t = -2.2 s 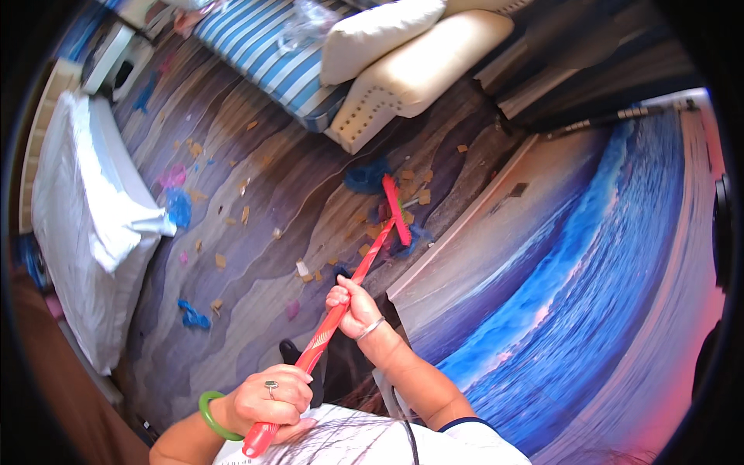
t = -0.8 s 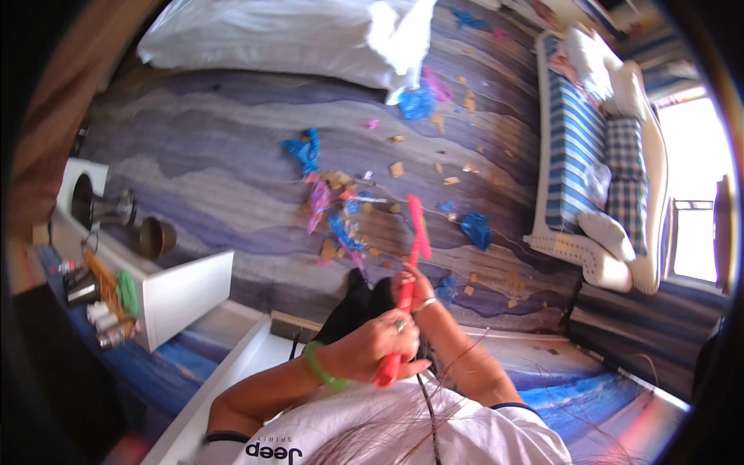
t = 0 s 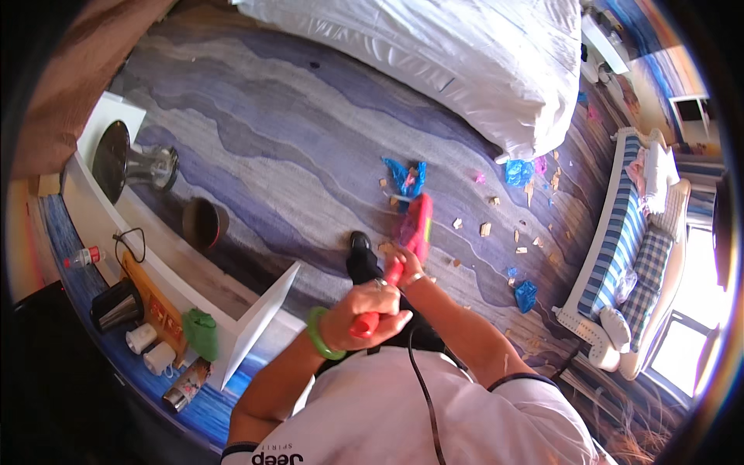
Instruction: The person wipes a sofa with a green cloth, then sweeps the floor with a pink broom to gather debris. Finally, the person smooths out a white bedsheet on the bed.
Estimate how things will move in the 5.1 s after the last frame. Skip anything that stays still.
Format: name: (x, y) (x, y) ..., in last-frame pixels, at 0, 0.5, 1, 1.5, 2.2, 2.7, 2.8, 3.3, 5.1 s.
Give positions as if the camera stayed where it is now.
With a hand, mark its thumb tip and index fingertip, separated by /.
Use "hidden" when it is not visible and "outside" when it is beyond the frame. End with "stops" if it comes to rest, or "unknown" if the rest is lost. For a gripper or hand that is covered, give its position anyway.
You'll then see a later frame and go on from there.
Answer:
pink broom: (402, 258) (347, 160) (210, 63) (197, 67) (188, 40) (190, 69) (202, 78) (360, 252) (426, 275)
torn blue plastic bag: (405, 177) (378, 128) (273, 52) outside (253, 51) (264, 72) stops
translucent pink-purple plastic bag: (358, 224) (265, 151) (240, 77) (240, 96) (240, 96) (213, 111) hidden hidden hidden
left hand: (401, 319)/(380, 321) (282, 165)/(261, 163) (153, 49)/(140, 48) (138, 75)/(123, 72) (117, 45)/(113, 47) (111, 63)/(109, 56) (111, 77)/(110, 67) (290, 226)/(285, 220) (426, 239)/(432, 229)
right hand: (394, 245)/(399, 255) (357, 172)/(356, 177) (231, 90)/(228, 96) (202, 96)/(200, 101) (189, 59)/(188, 63) (207, 78)/(205, 79) (228, 86)/(224, 88) (366, 228)/(359, 228) (419, 255)/(413, 256)

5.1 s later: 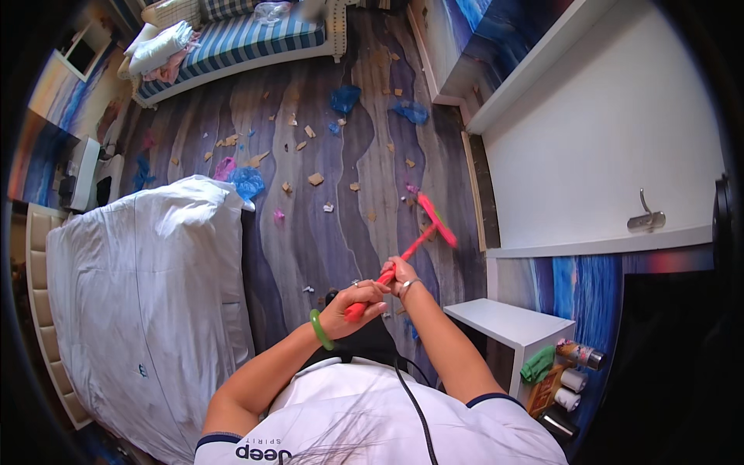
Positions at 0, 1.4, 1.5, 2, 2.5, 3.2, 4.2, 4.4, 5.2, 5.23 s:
pink broom: (403, 257) (427, 75) (417, 59) (350, 30) (331, 40) (199, 97) (151, 95) (141, 86) (108, 100) (106, 101)
crumpled dark blue plastic bag: (344, 99) (344, 99) (344, 99) (320, 95) (295, 92) (275, 98) stops
small blue plastic bag: (409, 112) (412, 57) (407, 39) outside outside hidden hidden hidden hidden hidden
left hand: (386, 307)/(377, 307) (431, 60)/(429, 63) (419, 46)/(414, 48) (387, 19)/(385, 20) (375, 16)/(374, 16) (219, 62)/(215, 64) (146, 66)/(140, 71) (140, 53)/(132, 61) (107, 81)/(103, 88) (105, 81)/(101, 88)
right hand: (386, 253)/(390, 259) (420, 97)/(424, 100) (410, 83)/(414, 85) (346, 57)/(350, 57) (330, 74)/(335, 71) (215, 124)/(216, 121) (169, 115)/(169, 108) (160, 102)/(162, 97) (122, 106)/(125, 101) (120, 106)/(122, 100)

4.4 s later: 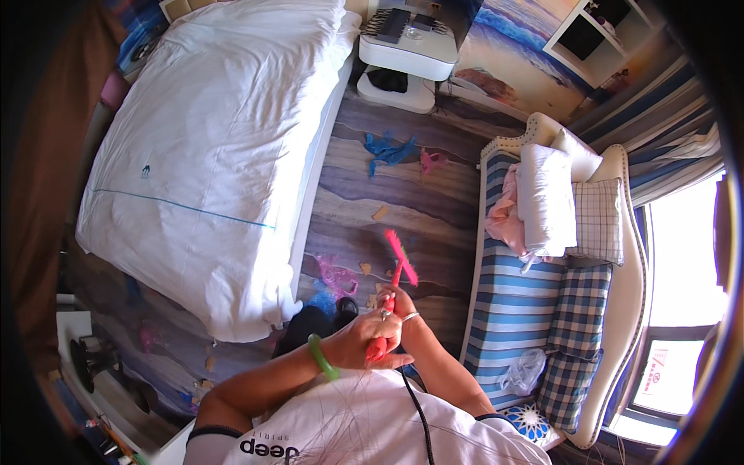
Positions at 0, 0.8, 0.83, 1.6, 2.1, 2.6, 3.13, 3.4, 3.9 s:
pink broom: (394, 285) (456, 141) (458, 135) (505, 90) (489, 97) (491, 123) (499, 82) (499, 79) (504, 53)
small pink plastic bag: (431, 160) (431, 160) (431, 160) (431, 160) (446, 134) (455, 128) (426, 172) (412, 195) (412, 195)
left hand: (406, 356)/(386, 347) (468, 169)/(455, 159) (472, 160)/(459, 151) (527, 93)/(521, 89) (520, 83)/(517, 81) (523, 111)/(523, 112) (532, 79)/(532, 78) (520, 70)/(520, 69) (525, 46)/(523, 44)
right hand: (385, 284)/(391, 290) (447, 164)/(453, 172) (450, 159)/(456, 166) (493, 108)/(499, 111) (464, 124)/(468, 124) (468, 150)/(472, 150) (477, 105)/(480, 107) (480, 102)/(483, 102) (488, 72)/(491, 73)

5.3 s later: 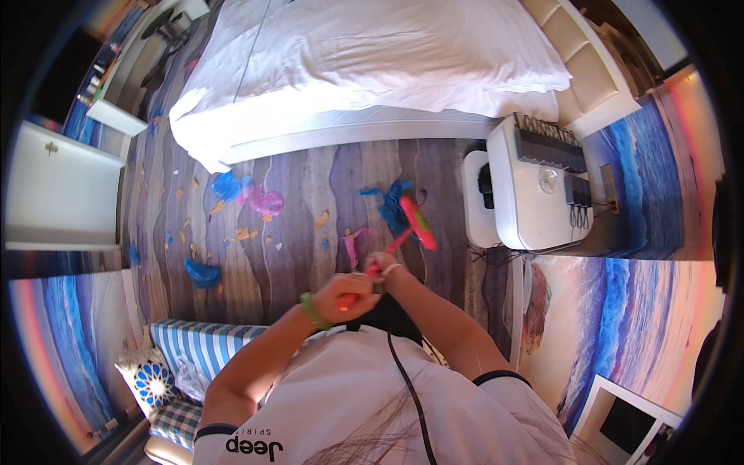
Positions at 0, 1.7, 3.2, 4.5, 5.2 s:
pink broom: (389, 250) (291, 203) (180, 210) (134, 175) (175, 252)
light blue plastic bag: (228, 186) (228, 186) (229, 185) (142, 240) (149, 240)
pink plastic bag: (263, 201) (263, 201) (197, 225) (186, 251) (186, 251)
ragged blue plastic bag: (392, 205) (275, 212) (200, 246) stops
left hand: (386, 299)/(368, 300) (291, 195)/(280, 210) (147, 225)/(151, 233) (121, 157)/(120, 163) (130, 195)/(134, 197)
right hand: (375, 248)/(379, 253) (306, 200)/(315, 202) (206, 220)/(209, 219) (159, 184)/(162, 178) (223, 263)/(219, 251)

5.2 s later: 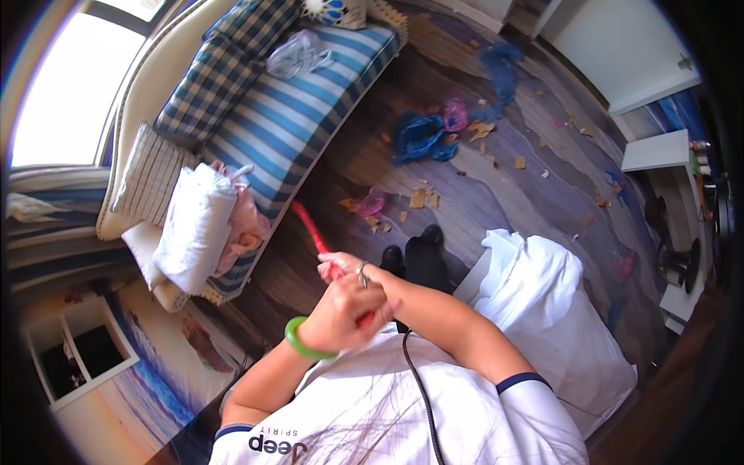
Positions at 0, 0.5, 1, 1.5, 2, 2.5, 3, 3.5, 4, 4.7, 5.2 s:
pink broom: (325, 253) (374, 219) (398, 235) (475, 175) (527, 186) (640, 166) (615, 196) (653, 204) (661, 215) (669, 268) (663, 316)
small pink plastic bag: (371, 203) (438, 158) (478, 161) stops
left hand: (393, 309)/(377, 319) (404, 353)/(377, 355) (453, 323)/(433, 327) (533, 228)/(521, 241) (588, 217)/(573, 226) (675, 244)/(668, 235) (641, 207)/(639, 190) (677, 210)/(678, 193) (688, 226)/(690, 219) (687, 292)/(692, 286) (676, 323)/(679, 316)
right hand: (319, 255)/(329, 263) (379, 215)/(389, 226) (391, 241)/(401, 247) (435, 191)/(440, 199) (462, 190)/(466, 196) (595, 150)/(591, 158) (577, 184)/(579, 193) (620, 195)/(619, 200) (632, 192)/(633, 195) (646, 245)/(645, 247) (644, 308)/(644, 311)

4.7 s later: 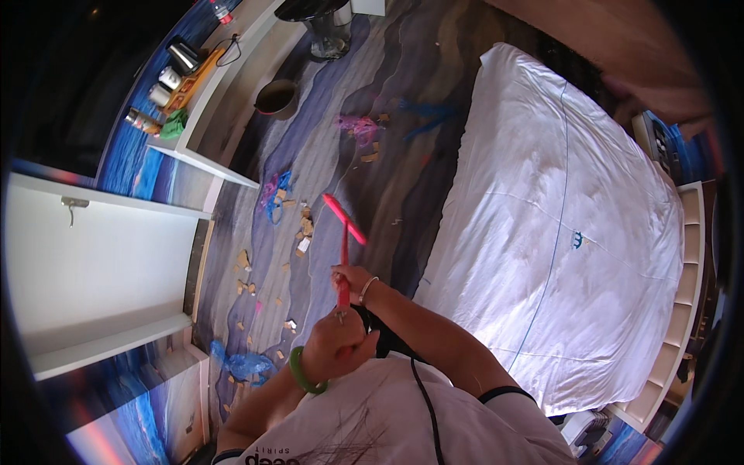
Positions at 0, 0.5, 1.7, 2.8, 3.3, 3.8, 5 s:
pink broom: (344, 262) (422, 143) (404, 33) (380, 89) (377, 23) (341, 22) (331, 47)
torn blue plastic bag: (428, 116) (428, 116) (370, 145) (336, 185) stops
translucent pink-purple plastic bag: (359, 128) (359, 128) (359, 115) (318, 163) (309, 168) stops
left hand: (370, 335)/(353, 347) (435, 178)/(419, 182) (434, 2)/outside (408, 53)/(406, 55) (403, 7)/(398, 11) outside (339, 13)/(343, 18)
right hand: (333, 266)/(336, 271) (418, 160)/(423, 165) (392, 74)/(394, 75) (372, 138)/(379, 136) (376, 52)/(380, 53) (340, 61)/(345, 61) (343, 85)/(345, 81)

